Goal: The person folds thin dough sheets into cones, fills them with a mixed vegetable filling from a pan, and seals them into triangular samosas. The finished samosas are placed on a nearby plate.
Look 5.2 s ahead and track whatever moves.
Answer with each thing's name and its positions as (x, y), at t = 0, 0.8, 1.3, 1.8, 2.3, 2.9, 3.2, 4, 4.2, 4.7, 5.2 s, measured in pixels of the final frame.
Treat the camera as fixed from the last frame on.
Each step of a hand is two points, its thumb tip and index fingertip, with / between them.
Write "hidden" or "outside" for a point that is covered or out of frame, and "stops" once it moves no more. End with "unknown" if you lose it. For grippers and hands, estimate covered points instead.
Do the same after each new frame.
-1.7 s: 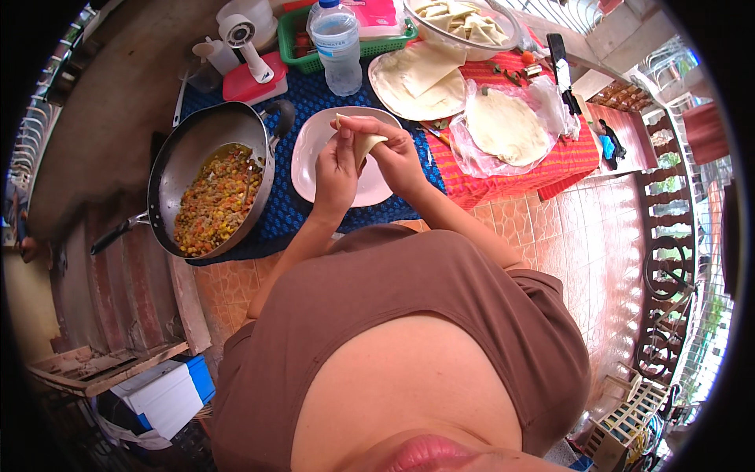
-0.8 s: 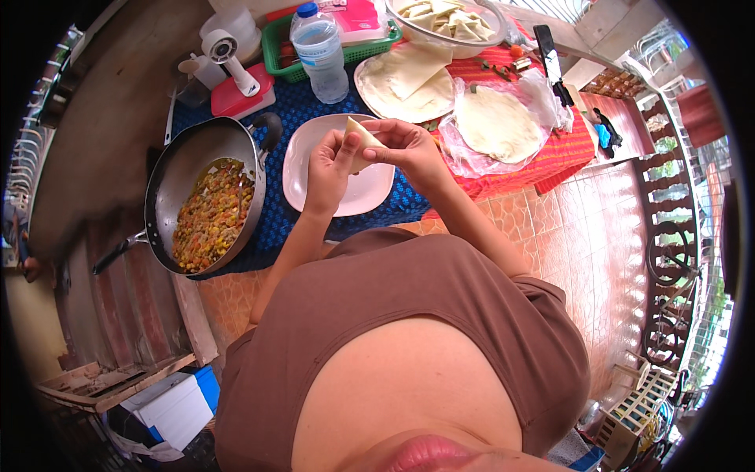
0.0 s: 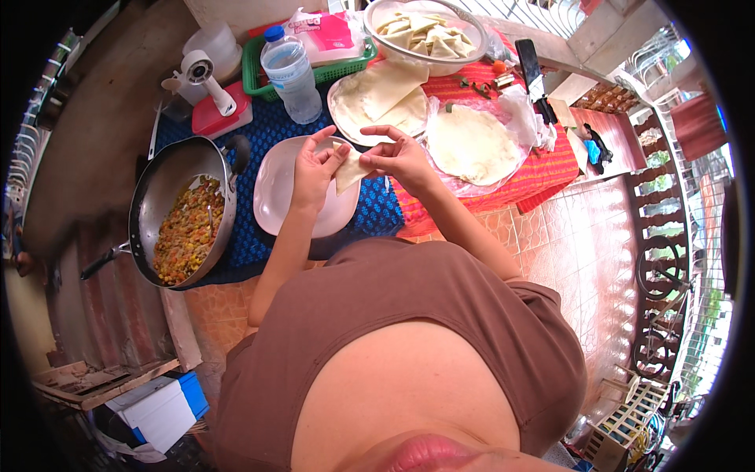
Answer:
folded triangular samosa: (349, 169) (419, 36) hidden hidden hidden hidden hidden hidden hidden hidden hidden
thin dough wrapper: (389, 86) (389, 86) (358, 89) (309, 184) (309, 187) (308, 180) (307, 176) (304, 179) (295, 178) (309, 176) (305, 184)
left hand: (346, 148)/(334, 129) (345, 180)/(337, 162) (344, 163)/(304, 133) (285, 188)/(276, 176) (272, 204)/(277, 197) (306, 221)/(296, 204) (300, 210)/(290, 205) (291, 199)/(282, 194) (332, 212)/(323, 198) (342, 215)/(329, 194) (357, 220)/(345, 187)
right hand: (364, 157)/(363, 133) (419, 43)/(409, 34) (382, 78)/(371, 72) (340, 175)/(304, 173) (359, 180)/(356, 177) (353, 179)/(356, 174) (349, 168)/(356, 163) (341, 195)/(326, 191) (334, 180)/(324, 173) (328, 168)/(317, 148) (338, 164)/(318, 162)

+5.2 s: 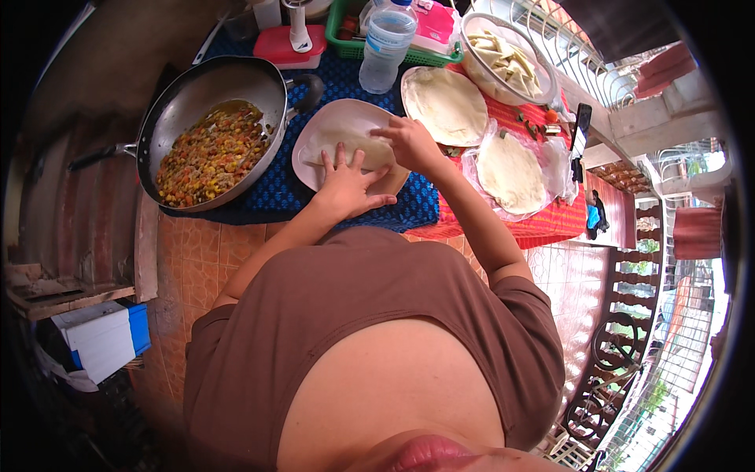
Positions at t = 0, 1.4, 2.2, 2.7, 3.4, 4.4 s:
thin dough wrapper: (352, 150) (363, 156) (383, 143) (415, 145) (390, 128) (324, 118)
left hand: (391, 203)/(387, 167) (366, 186)/(375, 156) (385, 136)/(389, 127) (390, 135)/(406, 124) (364, 124)/(381, 114) (291, 113)/(316, 86)
right hand: (390, 143)/(371, 134) (407, 143)/(405, 139) (429, 132)/(435, 122) (422, 148)/(404, 136) (383, 133)/(377, 119) (335, 133)/(315, 115)

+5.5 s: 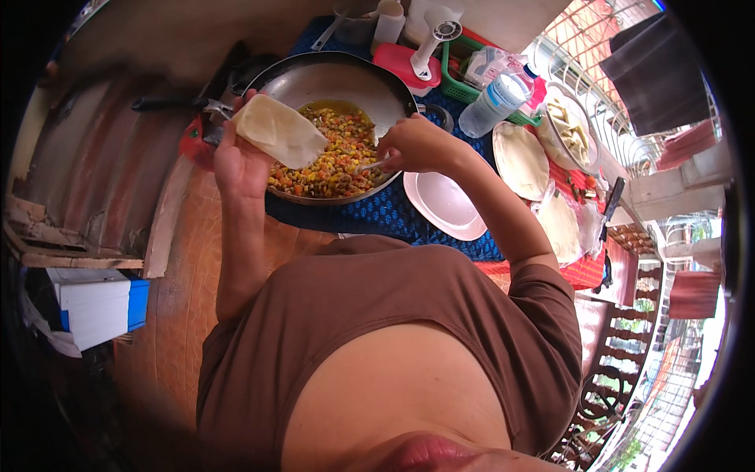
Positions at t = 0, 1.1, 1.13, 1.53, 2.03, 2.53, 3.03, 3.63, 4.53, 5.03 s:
thin dough wrapper: (278, 130) (286, 125) (286, 124) (290, 126) (310, 132) (328, 128) (335, 134) (291, 126) (338, 138) (334, 138)
metal spoon: (370, 165) (354, 156) (356, 156) (368, 133) (344, 104) (323, 113) (333, 114) (350, 135) (353, 110) (338, 105)
left hand: (223, 118)/(243, 96) (238, 110)/(256, 91) (236, 110)/(255, 91) (243, 116)/(260, 99) (262, 120)/(279, 104) (285, 123)/(302, 107) (293, 114)/(319, 101) (243, 114)/(266, 101) (291, 120)/(315, 108) (291, 116)/(316, 106)
right hand: (390, 167)/(384, 158) (366, 156)/(353, 156) (367, 154)/(354, 155) (389, 131)/(373, 129) (372, 101)/(354, 101) (354, 120)/(336, 106) (368, 128)/(339, 110) (377, 137)/(365, 135) (378, 109)/(362, 102) (379, 124)/(356, 107)

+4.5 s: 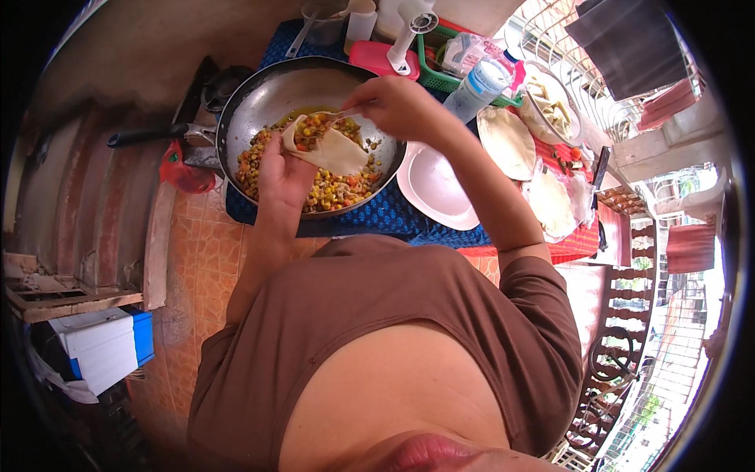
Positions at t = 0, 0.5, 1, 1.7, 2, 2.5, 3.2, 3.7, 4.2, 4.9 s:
thin dough wrapper: (324, 145) (321, 146) (328, 151) (323, 156) (323, 154) (327, 157) (316, 153) (291, 143) (391, 152) (447, 196)
metal spoon: (339, 116) (323, 115) (330, 128) (315, 126) (328, 120) (319, 130) (316, 127) (358, 149) (369, 151) (384, 154)
left hand: (274, 133)/(296, 118) (274, 129)/(298, 116) (285, 123)/(308, 114) (288, 125)/(306, 118) (285, 123)/(305, 116) (295, 122)/(309, 117) (284, 123)/(284, 116) (263, 120)/(265, 115) (379, 107)/(399, 100) (460, 168)/(464, 172)
right hand: (365, 112)/(347, 107) (369, 128)/(344, 114) (390, 116)/(361, 115) (359, 104)/(342, 107) (365, 104)/(350, 107) (357, 107)/(340, 112) (364, 120)/(335, 119) (385, 143)/(370, 144) (453, 125)/(439, 118) (468, 177)/(453, 181)

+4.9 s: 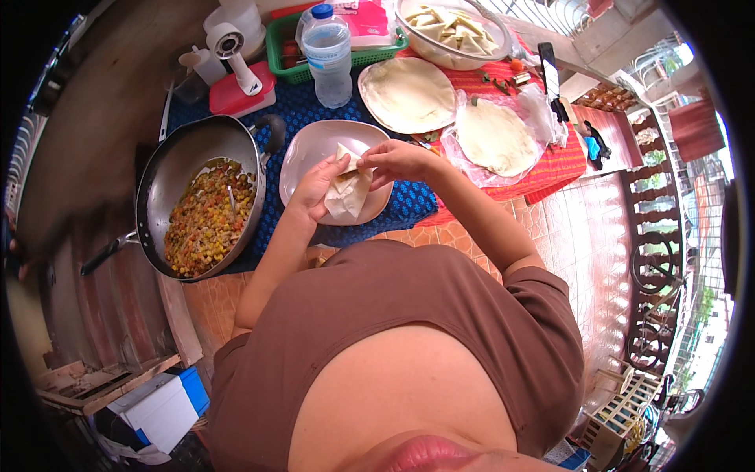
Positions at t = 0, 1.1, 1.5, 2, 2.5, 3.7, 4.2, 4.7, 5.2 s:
thin dough wrapper: (347, 189) (358, 180) (358, 177) (367, 167) (358, 155) (369, 152) (352, 149) (345, 157) (347, 162)
left hand: (345, 155)/(357, 155) (352, 174)/(356, 166) (352, 175)/(356, 159) (348, 172)/(358, 151) (351, 176)/(351, 147) (363, 168)/(355, 153) (356, 159)/(359, 148) (351, 159)/(360, 148) (344, 153)/(356, 149)
right hand: (360, 159)/(353, 169) (362, 159)/(360, 164) (367, 158)/(357, 156) (370, 143)/(359, 137) (367, 162)/(361, 119) (352, 152)/(361, 147) (361, 153)/(358, 141) (354, 155)/(347, 151) (361, 154)/(356, 126)

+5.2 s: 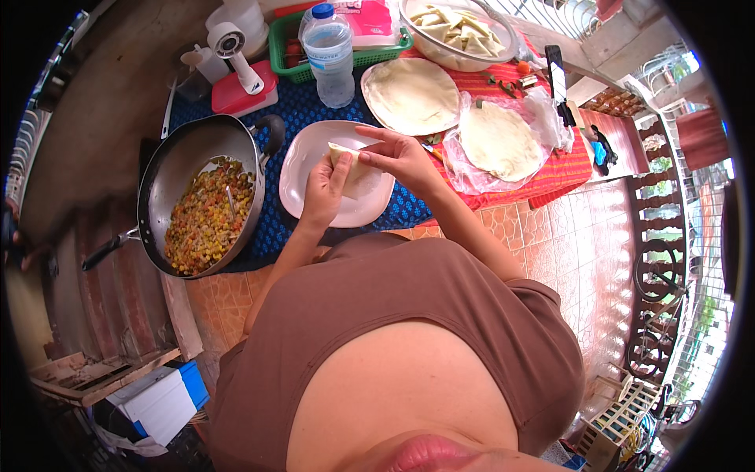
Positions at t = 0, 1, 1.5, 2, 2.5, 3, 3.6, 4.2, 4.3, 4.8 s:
thin dough wrapper: (347, 164) (364, 159) (370, 158) (369, 154) (376, 159) (373, 155) (370, 150) (378, 151) (374, 157) (375, 168)
left hand: (345, 155)/(357, 151) (355, 156)/(340, 131) (365, 159)/(354, 141) (360, 169)/(365, 152) (361, 162)/(357, 149) (363, 169)/(359, 169) (357, 167)/(352, 166) (369, 172)/(362, 172) (345, 163)/(353, 162) (351, 149)/(369, 142)
right hand: (361, 156)/(357, 128) (382, 146)/(369, 135) (375, 165)/(361, 151) (370, 162)/(360, 148) (375, 157)/(370, 144) (372, 157)/(365, 144) (369, 157)/(366, 140) (370, 162)/(371, 136) (366, 164)/(367, 125) (369, 176)/(358, 131)

